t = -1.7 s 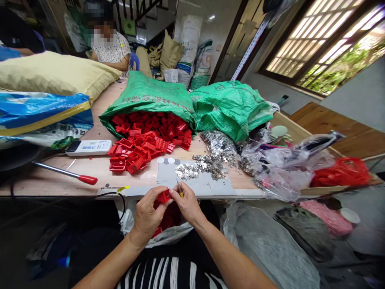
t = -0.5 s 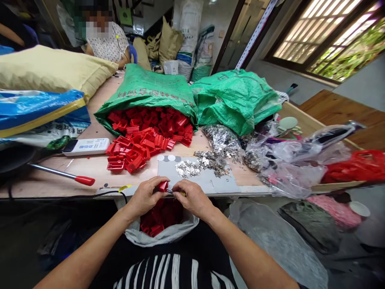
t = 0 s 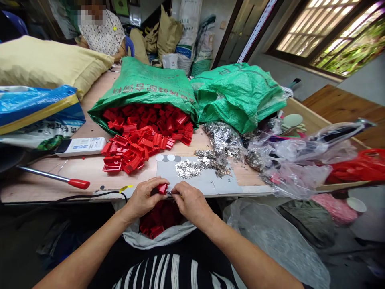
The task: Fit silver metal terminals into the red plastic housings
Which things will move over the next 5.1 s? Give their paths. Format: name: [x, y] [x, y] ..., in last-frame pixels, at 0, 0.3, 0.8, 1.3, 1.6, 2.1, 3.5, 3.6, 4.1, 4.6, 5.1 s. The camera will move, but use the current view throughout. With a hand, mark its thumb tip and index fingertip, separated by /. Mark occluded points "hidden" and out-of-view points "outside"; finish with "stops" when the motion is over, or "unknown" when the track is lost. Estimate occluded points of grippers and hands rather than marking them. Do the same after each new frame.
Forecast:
red plastic housing: [162, 189] [163, 188] [160, 195] [166, 203] [167, 206] hidden hidden hidden hidden hidden hidden
small yellow-handled screwdriver: [172, 194] [171, 191] [178, 197] [178, 203] [178, 204] [174, 201] [211, 169] [211, 170] [212, 175] [209, 182] [184, 197]
silver metal terminal: hidden hidden hidden hidden hidden hidden hidden hidden hidden [198, 182] [176, 196]
left hand: [165, 194]/[170, 185] [162, 193]/[170, 184] [167, 199]/[166, 189] [162, 194]/[165, 195] [163, 198]/[163, 200] [147, 179]/[138, 166] [165, 199]/[161, 203] [166, 200]/[161, 202] [169, 205]/[163, 189] [169, 202]/[165, 192] [167, 203]/[170, 196]
right hand: [175, 195]/[172, 195] [175, 194]/[171, 194] [179, 199]/[173, 193] [173, 209]/[165, 196] [175, 204]/[165, 203] [175, 199]/[168, 200] [211, 173]/[208, 169] [211, 174]/[207, 170] [210, 176]/[206, 173] [201, 180]/[200, 180] [179, 197]/[176, 198]

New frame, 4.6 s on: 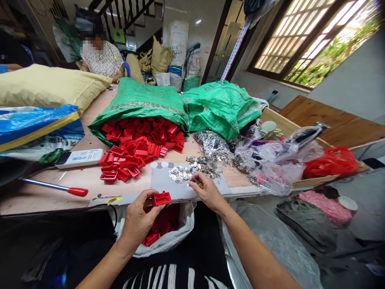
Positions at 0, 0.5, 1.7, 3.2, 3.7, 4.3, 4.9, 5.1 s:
red plastic housing: [162, 198] [162, 200] [163, 199] [165, 204] [166, 204] [167, 211] [165, 210] [163, 206]
small yellow-handled screwdriver: [199, 184] [176, 198] [181, 198] [179, 195] [180, 195] [180, 204] [180, 203] [191, 186]
silver metal terminal: [189, 184] [169, 198] [170, 198] hidden hidden hidden hidden hidden
left hand: [162, 203]/[159, 194] [161, 204]/[164, 197] [159, 204]/[162, 197] [160, 209]/[166, 201] [164, 208]/[164, 202] [166, 216]/[167, 208] [166, 215]/[162, 204] [163, 211]/[159, 200]
right hand: [191, 182]/[191, 182] [172, 199]/[169, 200] [172, 198]/[173, 199] [168, 202]/[174, 199] [171, 200]/[176, 199] [170, 210]/[174, 205] [174, 210]/[174, 202] [181, 188]/[182, 186]

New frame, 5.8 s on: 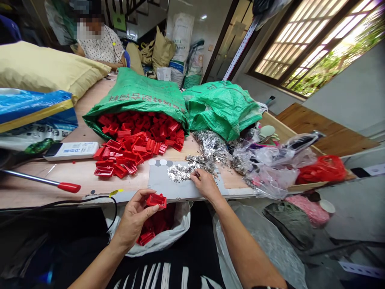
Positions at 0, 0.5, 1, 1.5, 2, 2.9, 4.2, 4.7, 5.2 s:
red plastic housing: [156, 201] [156, 200] [156, 201] [157, 200] [159, 198] [155, 190] [155, 190] [160, 199] [159, 201]
small yellow-handled screwdriver: [197, 175] [194, 175] [192, 175] [194, 181] [175, 200] [171, 193] [171, 193] [172, 199] [170, 199]
silver metal terminal: hidden hidden hidden [185, 180] [165, 204] hidden hidden hidden hidden
left hand: [159, 204]/[154, 192] [158, 204]/[154, 190] [159, 205]/[154, 191] [158, 201]/[157, 186] [159, 198]/[159, 184] [159, 196]/[164, 184] [158, 196]/[161, 185] [158, 193]/[157, 196] [154, 193]/[160, 193]
right hand: [193, 176]/[192, 178] [192, 176]/[191, 179] [189, 177]/[189, 178] [187, 181]/[187, 184] [167, 203]/[167, 206] [170, 195]/[165, 193] [171, 195]/[165, 193] [170, 207]/[162, 192] [167, 204]/[160, 195]

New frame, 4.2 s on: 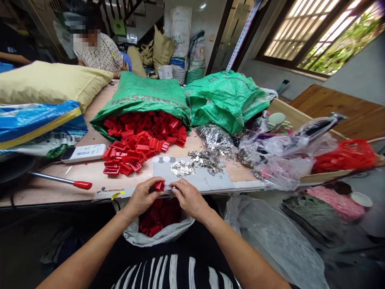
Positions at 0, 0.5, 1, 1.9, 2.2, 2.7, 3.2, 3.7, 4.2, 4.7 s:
red plastic housing: [159, 186] [162, 194] [161, 196] hidden hidden hidden hidden hidden hidden hidden
red plastic housing: hidden hidden hidden hidden [135, 166] [135, 170] [140, 177] [143, 179] [147, 179] [147, 181]
small yellow-handled screwdriver: [174, 189] [173, 194] [172, 194] [202, 168] [197, 165] [203, 168] [202, 172] [203, 175] stops
left hand: [162, 191]/[164, 182] [160, 188]/[159, 191] [157, 189]/[162, 189] [148, 187]/[148, 185] [139, 171]/[136, 159] [140, 172]/[142, 169] [142, 182]/[148, 175] [145, 182]/[150, 178] [148, 181]/[147, 179] [143, 176]/[142, 180]
right hand: [174, 190]/[169, 188] [172, 201]/[164, 187] [169, 198]/[162, 190] [199, 169]/[198, 165] [195, 165]/[195, 164] [200, 169]/[201, 168] [197, 170]/[196, 172] [195, 173]/[196, 174] stops

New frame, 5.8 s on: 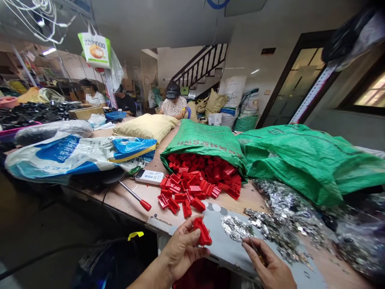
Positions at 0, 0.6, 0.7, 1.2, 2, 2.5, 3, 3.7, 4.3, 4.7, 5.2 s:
red plastic housing: [202, 231] [207, 248] [211, 253] [212, 264] [214, 266] [217, 279] [218, 265] [221, 271] [220, 262] [217, 259] [210, 251]
small yellow-handled screwdriver: [259, 254] [231, 248] [232, 250] [231, 258] [233, 259] [235, 266] [241, 268] [239, 268] [262, 237] [265, 236] [270, 243]
silver metal terminal: [243, 242] [218, 242] [219, 245] [219, 261] hidden hidden hidden hidden hidden hidden hidden
left hand: [201, 229]/[200, 217] [207, 241]/[211, 234] [210, 243]/[214, 240] [212, 251]/[217, 254] [213, 253]/[216, 251] [217, 261]/[218, 263] [221, 278]/[221, 256] [218, 276]/[221, 263] [220, 267]/[219, 249] [217, 262]/[216, 245] [210, 245]/[211, 231]
right hand: [242, 244]/[243, 241] [222, 245]/[219, 242] [222, 247]/[218, 242] [222, 259]/[215, 254] [223, 259]/[223, 261] [220, 269]/[228, 268] [225, 260]/[232, 264] [231, 279]/[228, 263] [259, 237]/[259, 238] [259, 234]/[260, 237] [257, 236]/[256, 235]

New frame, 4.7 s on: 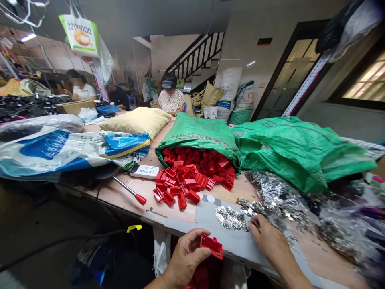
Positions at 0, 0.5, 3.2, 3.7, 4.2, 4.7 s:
red plastic housing: [211, 246] [204, 240] [215, 248] [206, 235] [200, 232] [201, 231]
small yellow-handled screwdriver: [256, 223] [261, 229] [233, 250] [231, 238] [221, 247] [217, 247]
left hand: [211, 250]/[210, 234] [205, 235]/[205, 221] [216, 248]/[216, 228] [215, 248]/[210, 227] [203, 241]/[208, 225] [203, 240]/[208, 227]
right hand: [251, 222]/[252, 225] [249, 224]/[248, 223] [218, 245]/[224, 249] [225, 237]/[219, 229] [220, 247]/[213, 242] [216, 247]/[209, 243]

